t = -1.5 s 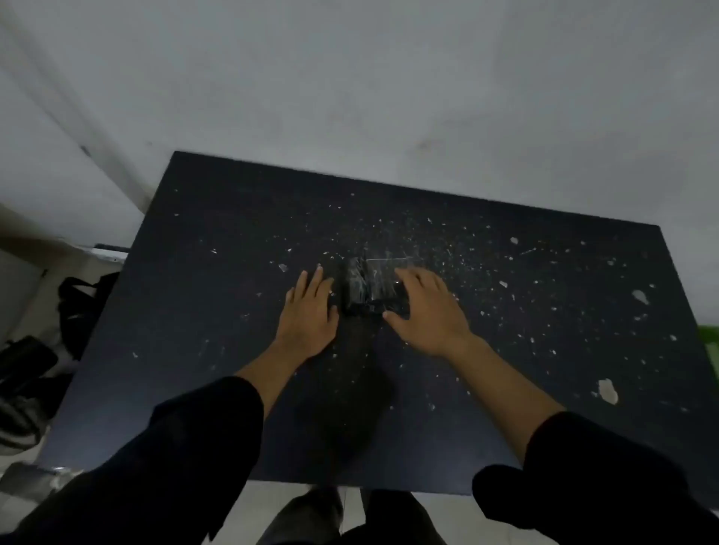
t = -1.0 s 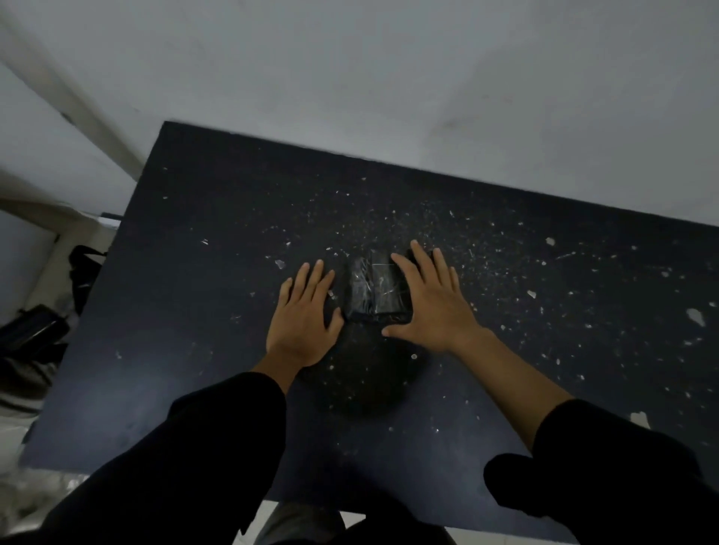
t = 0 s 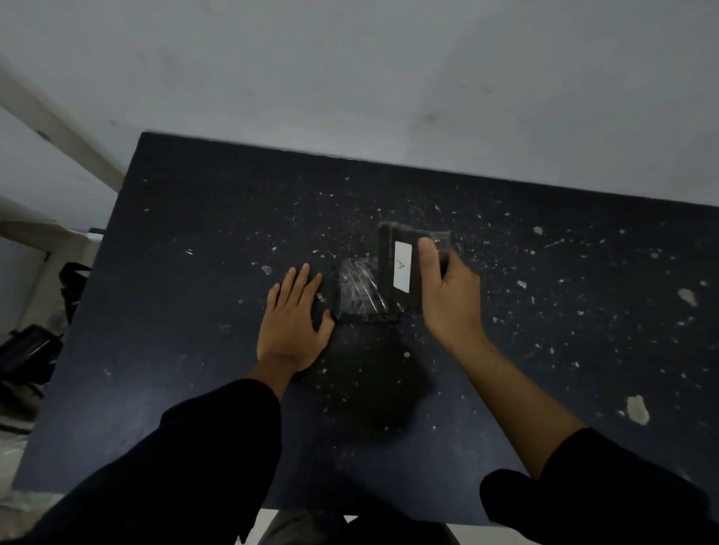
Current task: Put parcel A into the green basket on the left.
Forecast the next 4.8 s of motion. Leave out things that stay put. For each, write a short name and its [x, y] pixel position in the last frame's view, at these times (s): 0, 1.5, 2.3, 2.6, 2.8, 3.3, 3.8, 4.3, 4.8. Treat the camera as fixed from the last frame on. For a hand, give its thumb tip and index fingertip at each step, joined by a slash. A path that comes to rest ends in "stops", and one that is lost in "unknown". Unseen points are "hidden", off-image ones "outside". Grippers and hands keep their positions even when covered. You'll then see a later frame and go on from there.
small square black parcel labeled A: [412, 267] [395, 283] [385, 283] [389, 284] [388, 286] [392, 274] [405, 302] [434, 350] [515, 433]
left hand: [327, 310]/[315, 274] [327, 310]/[314, 274] [327, 310]/[314, 274] [326, 311]/[314, 274] [326, 311]/[314, 274] [326, 311]/[315, 274] [326, 312]/[316, 277] [309, 389]/[306, 352] [402, 430]/[406, 393]
right hand: [424, 244]/[411, 270] [363, 308]/[417, 258] [382, 324]/[388, 246] [393, 307]/[423, 242] [392, 314]/[419, 249] [397, 287]/[432, 232] [416, 318]/[449, 264] [434, 384]/[494, 318] [526, 477]/[607, 430]

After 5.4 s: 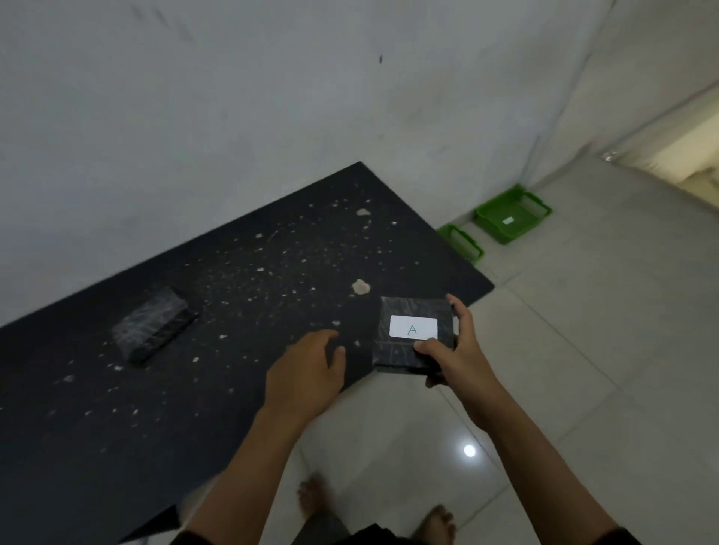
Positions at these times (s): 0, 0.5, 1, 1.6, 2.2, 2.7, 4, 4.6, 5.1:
small square black parcel labeled A: [413, 333] [509, 299] [553, 231] [616, 178] [552, 162] [488, 214] [441, 258] stops
left hand: [342, 344]/[335, 326] [448, 300]/[437, 286] [490, 233]/[476, 228] [572, 190]/[554, 190] [514, 181]/[502, 184] [467, 229]/[457, 230] [418, 283]/[404, 277] [419, 283]/[404, 276] [436, 285]/[423, 282]
right hand: [417, 343]/[443, 294] [513, 306]/[534, 263] [558, 236]/[573, 203] [622, 181]/[622, 152] [558, 163]/[552, 144] [491, 215]/[487, 202] [443, 261]/[442, 246] [444, 261]/[439, 250] [461, 253]/[454, 245]

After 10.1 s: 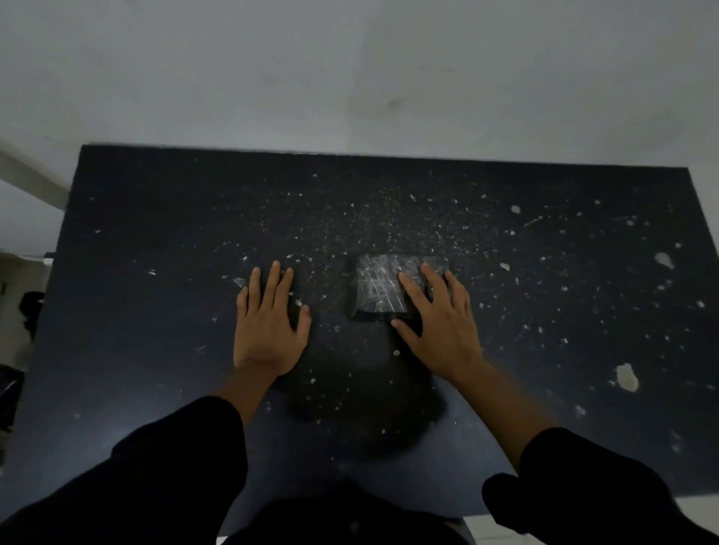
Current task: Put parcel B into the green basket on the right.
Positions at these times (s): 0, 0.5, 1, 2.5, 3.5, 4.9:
rectangular black wrapped parcel labeled B: [397, 285] [401, 291] [396, 284] [415, 291] [387, 277] [387, 274]
right hand: [397, 320]/[408, 272] [407, 327]/[411, 273] [415, 300]/[409, 269] [398, 252]/[400, 235] [401, 296]/[431, 245] [409, 288]/[443, 242]

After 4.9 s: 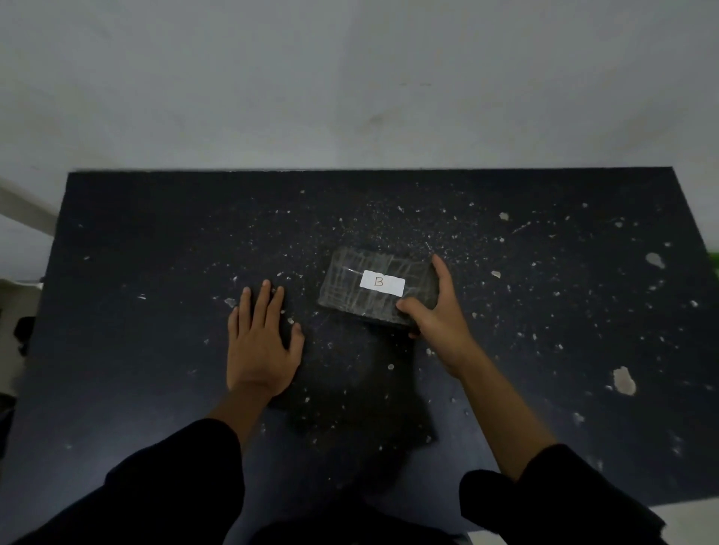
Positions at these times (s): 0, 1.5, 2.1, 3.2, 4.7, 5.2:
rectangular black wrapped parcel labeled B: [377, 287] outside outside outside outside outside
left hand: [294, 324]/[275, 290] outside/[582, 498] outside outside outside outside
right hand: [399, 301]/[431, 254] outside outside outside outside outside

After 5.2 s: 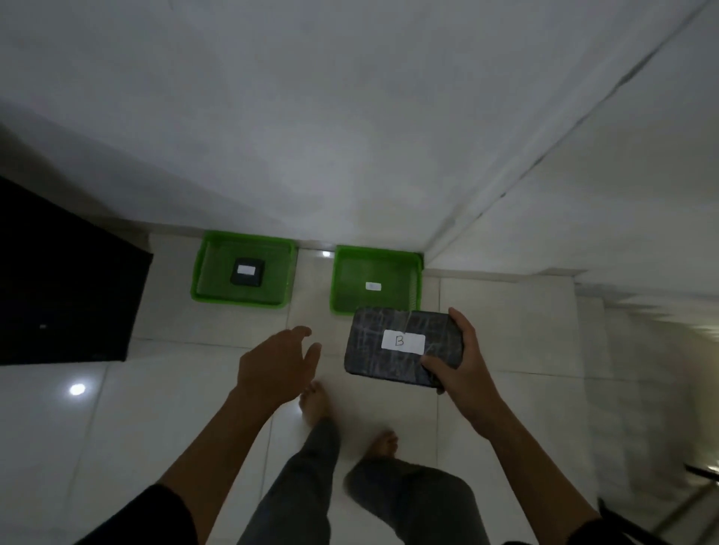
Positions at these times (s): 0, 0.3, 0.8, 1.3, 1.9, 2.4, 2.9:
rectangular black wrapped parcel labeled B: [403, 346] [402, 307] [379, 293] [377, 284] stops
left hand: [319, 340]/[308, 324] [339, 319]/[332, 307] [321, 308]/[318, 296] [324, 292]/[320, 280] [327, 289]/[323, 273] stops
right hand: [423, 361]/[446, 313] [416, 315]/[431, 281] [385, 297]/[395, 276] [386, 287]/[395, 270] [384, 286]/[394, 270] [371, 295]/[374, 277] [371, 294]/[376, 274]

